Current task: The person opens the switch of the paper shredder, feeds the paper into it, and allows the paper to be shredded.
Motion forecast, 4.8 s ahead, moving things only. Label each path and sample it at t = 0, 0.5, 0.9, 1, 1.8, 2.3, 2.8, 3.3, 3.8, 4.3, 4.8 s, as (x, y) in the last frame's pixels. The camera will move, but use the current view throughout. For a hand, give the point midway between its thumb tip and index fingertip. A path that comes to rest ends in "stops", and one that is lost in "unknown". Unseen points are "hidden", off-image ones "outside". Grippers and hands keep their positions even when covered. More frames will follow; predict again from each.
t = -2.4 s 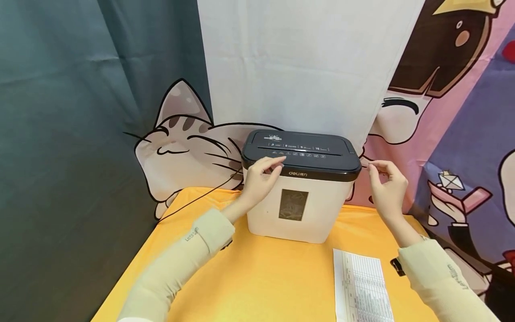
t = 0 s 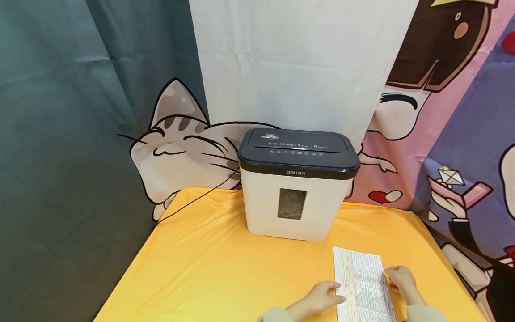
printed paper sheet: (363, 287) (363, 287) (361, 284) (362, 283) (347, 268) (330, 260) (319, 255) (304, 249) (295, 245) (292, 243) (292, 240)
left hand: (344, 296) (346, 299) (342, 296) (340, 291) (306, 248) (310, 246) (304, 250) (287, 245) (274, 241) (269, 238) (267, 234)

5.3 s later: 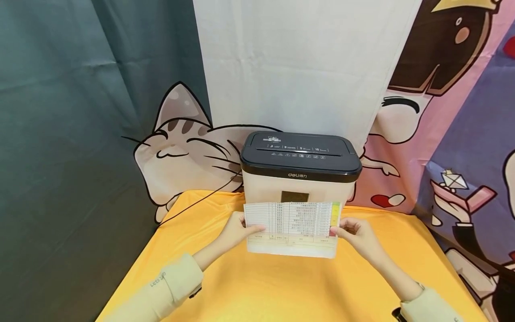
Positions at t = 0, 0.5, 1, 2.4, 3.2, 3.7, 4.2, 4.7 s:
printed paper sheet: (292, 228) (295, 210) (298, 183) (304, 138) (301, 139) (301, 136) (302, 139) hidden
left hand: (265, 224) (261, 207) (259, 182) (270, 130) (268, 136) stops
right hand: (331, 232) (340, 213) (344, 193) (348, 134) (342, 142) stops

